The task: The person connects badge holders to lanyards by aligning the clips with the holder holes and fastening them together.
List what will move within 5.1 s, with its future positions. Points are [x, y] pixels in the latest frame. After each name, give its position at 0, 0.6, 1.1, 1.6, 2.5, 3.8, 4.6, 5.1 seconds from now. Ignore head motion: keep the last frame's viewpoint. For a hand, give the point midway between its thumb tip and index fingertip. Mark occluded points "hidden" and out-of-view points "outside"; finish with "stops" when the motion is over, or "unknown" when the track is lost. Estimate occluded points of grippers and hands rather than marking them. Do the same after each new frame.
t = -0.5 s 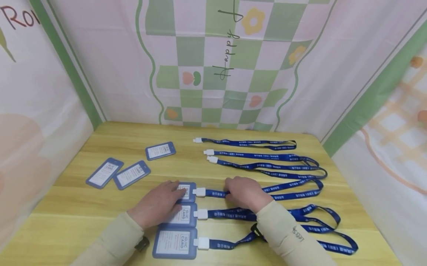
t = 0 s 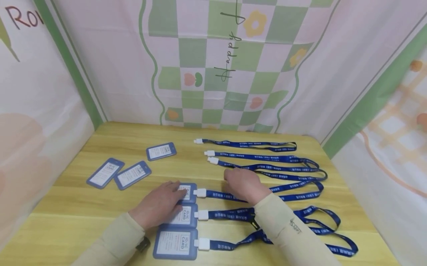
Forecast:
blue lanyard with white clip: [270, 168] [270, 168] [267, 167] [268, 167] [268, 168] [266, 171] [263, 173] [262, 173]
right hand: [234, 185] [223, 167] [223, 162] [224, 163] [224, 165] [222, 170] [219, 173] [217, 175]

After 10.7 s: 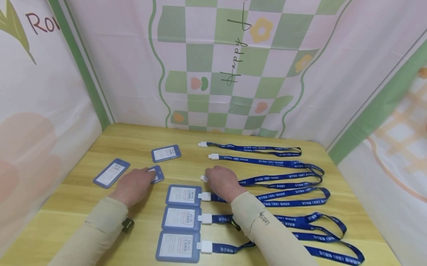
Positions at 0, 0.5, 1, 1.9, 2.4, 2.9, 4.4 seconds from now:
blue badge holder with white card: [147, 177] [150, 177] [152, 177] [158, 177] [160, 176] [162, 177] [170, 176]
left hand: [162, 180] [165, 180] [167, 180] [172, 180] [175, 180] [177, 179] [189, 180]

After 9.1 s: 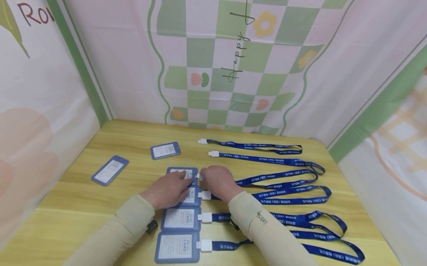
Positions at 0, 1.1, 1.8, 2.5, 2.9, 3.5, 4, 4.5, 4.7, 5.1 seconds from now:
right hand: [212, 179] [211, 181] [211, 181] [211, 181] [211, 181] [212, 182] [211, 182] [211, 182] [211, 180] [214, 169]

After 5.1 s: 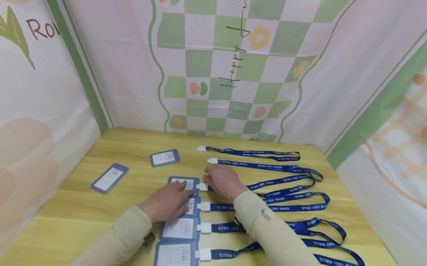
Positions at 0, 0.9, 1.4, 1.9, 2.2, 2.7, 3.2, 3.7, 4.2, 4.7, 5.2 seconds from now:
blue lanyard with white clip: [266, 166] [265, 167] [266, 167] [265, 168] [265, 169] [263, 171] [259, 173] [257, 174] stops
right hand: [213, 175] [221, 164] [220, 163] [220, 166] [220, 167] [219, 169] [216, 172] [212, 173] stops

